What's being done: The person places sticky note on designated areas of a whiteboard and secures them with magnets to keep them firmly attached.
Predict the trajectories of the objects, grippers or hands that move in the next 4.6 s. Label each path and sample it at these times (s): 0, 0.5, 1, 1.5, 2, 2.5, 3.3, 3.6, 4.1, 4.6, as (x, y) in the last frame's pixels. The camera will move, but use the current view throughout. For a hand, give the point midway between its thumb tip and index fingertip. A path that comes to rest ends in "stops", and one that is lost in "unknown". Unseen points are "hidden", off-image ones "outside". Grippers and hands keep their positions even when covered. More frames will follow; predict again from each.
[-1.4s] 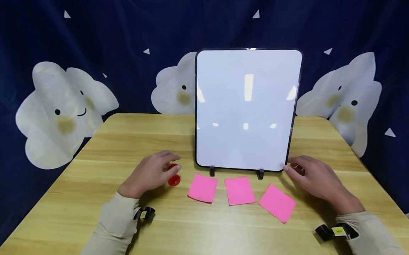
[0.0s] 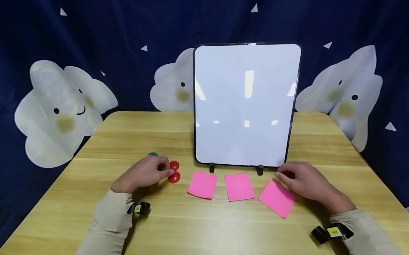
pink sticky note: (277, 198) (277, 198) (277, 199) (276, 197) (272, 195) (270, 188) (272, 175) (272, 172) (271, 156) (272, 151)
right hand: (276, 177) (272, 180) (271, 182) (271, 182) (274, 184) (279, 180) (280, 169) (279, 165) (280, 148) (280, 143)

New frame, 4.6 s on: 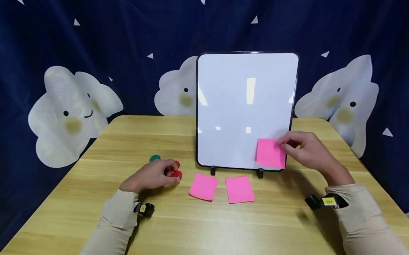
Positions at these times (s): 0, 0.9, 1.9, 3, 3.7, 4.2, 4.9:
pink sticky note: (271, 154) (270, 146) (268, 139) (273, 128) (275, 126) stops
red round magnet: (176, 175) (178, 163) (186, 154) (213, 139) (229, 133) (234, 121) (246, 114)
left hand: (176, 178) (179, 166) (188, 156) (216, 141) (231, 135) (237, 122) (248, 114)
right hand: (279, 146) (277, 139) (278, 135) (283, 123) (283, 120) (285, 118) (285, 117)

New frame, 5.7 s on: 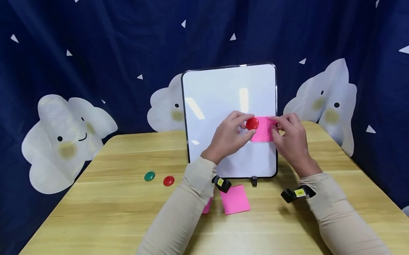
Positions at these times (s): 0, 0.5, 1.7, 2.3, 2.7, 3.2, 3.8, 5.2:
red round magnet: (252, 124) (256, 120) (261, 112) stops
left hand: (254, 124) (258, 120) (262, 111) (264, 111) (264, 111) (264, 112) (256, 123) (222, 174)
right hand: (272, 122) (275, 122) (272, 122) (273, 120) (273, 119) (274, 120) (276, 120) (231, 167)

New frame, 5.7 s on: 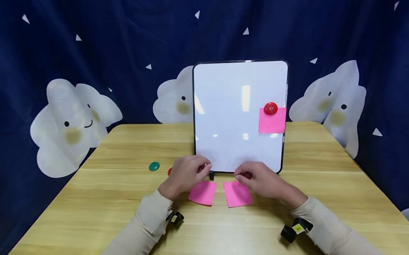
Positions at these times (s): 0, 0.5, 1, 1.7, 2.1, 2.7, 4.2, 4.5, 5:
left hand: (209, 167) (185, 162) (180, 166) (183, 171) (182, 174) (179, 171) (172, 172) stops
right hand: (235, 179) (237, 183) (238, 186) (240, 190) (241, 192) (242, 191) (246, 194) (245, 192) (247, 189)

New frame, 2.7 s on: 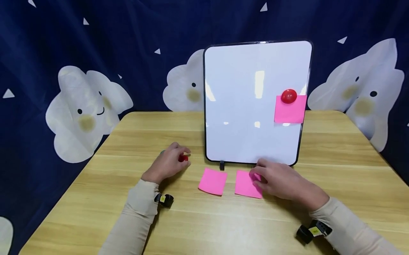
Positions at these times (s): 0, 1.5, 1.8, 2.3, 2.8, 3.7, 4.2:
left hand: (189, 159) (182, 161) (182, 160) (183, 162) (181, 164) (182, 161) (184, 159)
right hand: (253, 183) (257, 186) (257, 184) (259, 181) (258, 179) (256, 176) (259, 174)

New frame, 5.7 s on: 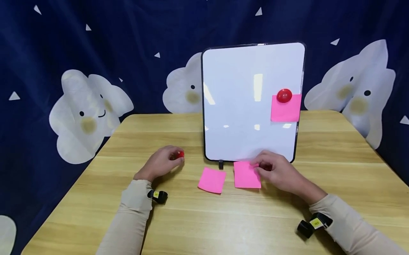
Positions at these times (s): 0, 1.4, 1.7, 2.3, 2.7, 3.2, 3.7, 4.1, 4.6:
pink sticky note: (247, 174) (247, 159) (247, 153) (250, 141) (253, 134) (256, 128) stops
right hand: (252, 170) (252, 152) (253, 145) (257, 134) (261, 126) (267, 120) (267, 120) (265, 120) (263, 122)

